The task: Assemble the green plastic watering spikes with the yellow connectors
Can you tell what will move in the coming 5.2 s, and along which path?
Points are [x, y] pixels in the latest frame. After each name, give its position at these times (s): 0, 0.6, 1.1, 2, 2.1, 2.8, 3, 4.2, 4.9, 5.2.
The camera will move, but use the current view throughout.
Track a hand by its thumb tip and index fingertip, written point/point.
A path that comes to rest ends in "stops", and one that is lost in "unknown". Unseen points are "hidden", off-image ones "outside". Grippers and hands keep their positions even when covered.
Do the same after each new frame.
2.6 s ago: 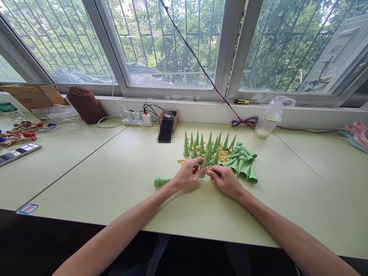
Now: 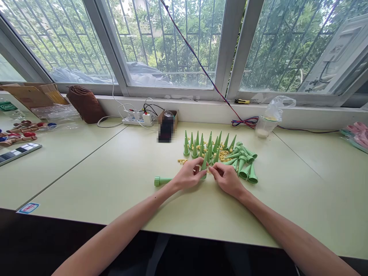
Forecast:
right hand: [209, 167]/[215, 177] [207, 171]/[207, 168] [208, 172]/[207, 171] [210, 169]/[209, 176] [210, 169]/[212, 177] [209, 168]/[213, 178] [207, 171]/[207, 168] [209, 172]/[207, 169] [209, 172]/[207, 171] [210, 171]/[208, 174]

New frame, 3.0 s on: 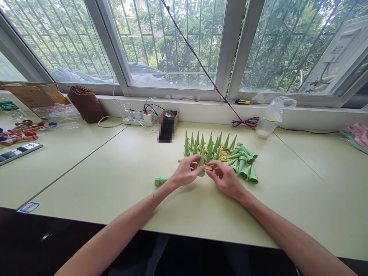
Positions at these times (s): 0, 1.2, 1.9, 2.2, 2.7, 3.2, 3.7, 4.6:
right hand: [208, 171]/[207, 168] [209, 172]/[207, 169] [209, 172]/[207, 171] [211, 171]/[208, 174] [212, 169]/[212, 175] [211, 168]/[211, 173] [210, 169]/[209, 165] [210, 170]/[208, 174]

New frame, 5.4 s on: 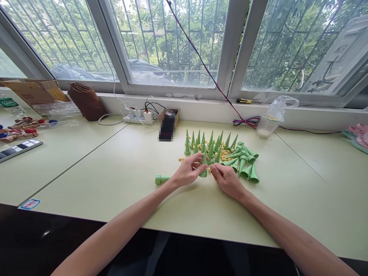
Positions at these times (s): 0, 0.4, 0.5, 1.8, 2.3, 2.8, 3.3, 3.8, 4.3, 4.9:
right hand: [212, 166]/[214, 177] [209, 171]/[208, 166] [210, 171]/[208, 167] [212, 168]/[218, 179] [212, 166]/[213, 174] [209, 169]/[208, 167] [211, 169]/[208, 173] [212, 168]/[213, 178] [213, 166]/[215, 178] [210, 171]/[209, 166]

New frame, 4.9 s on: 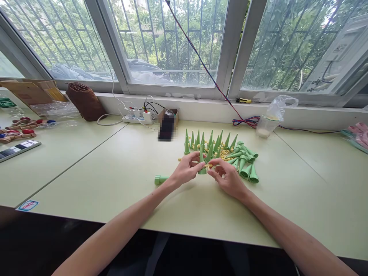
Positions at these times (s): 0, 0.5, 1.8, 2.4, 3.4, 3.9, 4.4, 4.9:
green plastic watering spike: [202, 160] [203, 161] [204, 163] [204, 166] [207, 166] [201, 160] [203, 162] [208, 167]
left hand: [208, 162]/[207, 158] [208, 165]/[208, 161] [210, 167]/[210, 162] [210, 169]/[209, 165] [206, 170]/[213, 164] [207, 162]/[208, 159] [207, 164]/[207, 162] [208, 172]/[210, 168]
right hand: [209, 171]/[209, 166] [210, 169]/[211, 169] [210, 167]/[211, 170] [210, 172]/[210, 177] [211, 169]/[213, 180] [208, 171]/[208, 166] [210, 170]/[211, 173] [212, 167]/[218, 177]

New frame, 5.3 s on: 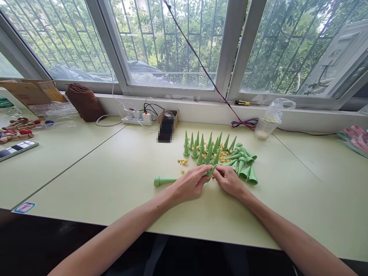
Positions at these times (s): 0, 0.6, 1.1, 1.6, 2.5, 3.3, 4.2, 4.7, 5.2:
green plastic watering spike: [210, 172] [203, 163] [205, 166] [208, 168] [204, 165] [205, 167] [208, 170] stops
small yellow connector: [213, 177] [210, 169] [210, 172] [212, 174] [210, 171] [209, 171] [212, 175] stops
left hand: [209, 177]/[215, 174] [207, 166]/[208, 162] [209, 170]/[209, 165] [207, 172]/[211, 168] [209, 166]/[211, 163] [210, 169]/[211, 165] [211, 175]/[216, 170] stops
right hand: [212, 169]/[216, 180] [211, 169]/[208, 171] [211, 169]/[214, 179] [209, 166]/[216, 179] [211, 171]/[214, 179] [210, 171]/[218, 182] [210, 178]/[219, 188] stops

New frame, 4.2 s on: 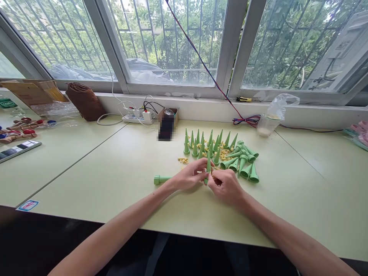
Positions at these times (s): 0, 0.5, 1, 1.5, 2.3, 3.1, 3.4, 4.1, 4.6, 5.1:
green plastic watering spike: [209, 168] [209, 168] [209, 167] [209, 167] [196, 161] stops
small yellow connector: [212, 173] [212, 173] [212, 173] [212, 172] [202, 165] stops
small yellow connector: hidden hidden hidden hidden [184, 161] [184, 161] [184, 161] [185, 160] [186, 151] [192, 145]
left hand: [212, 174]/[217, 168] [212, 173]/[217, 169] [212, 173]/[217, 168] [212, 173]/[216, 169] [199, 166]/[198, 166] [182, 151]/[183, 153] [184, 158]/[185, 160] [186, 162]/[184, 164] [186, 150]/[185, 152] [191, 149]/[194, 148]
right hand: [210, 176]/[220, 187] [210, 177]/[219, 187] [210, 176]/[219, 187] [210, 176]/[220, 186] [212, 166]/[225, 179] [210, 168]/[217, 176] [208, 169]/[222, 178] [208, 169]/[221, 177] [208, 168]/[220, 178] [210, 167]/[215, 180]

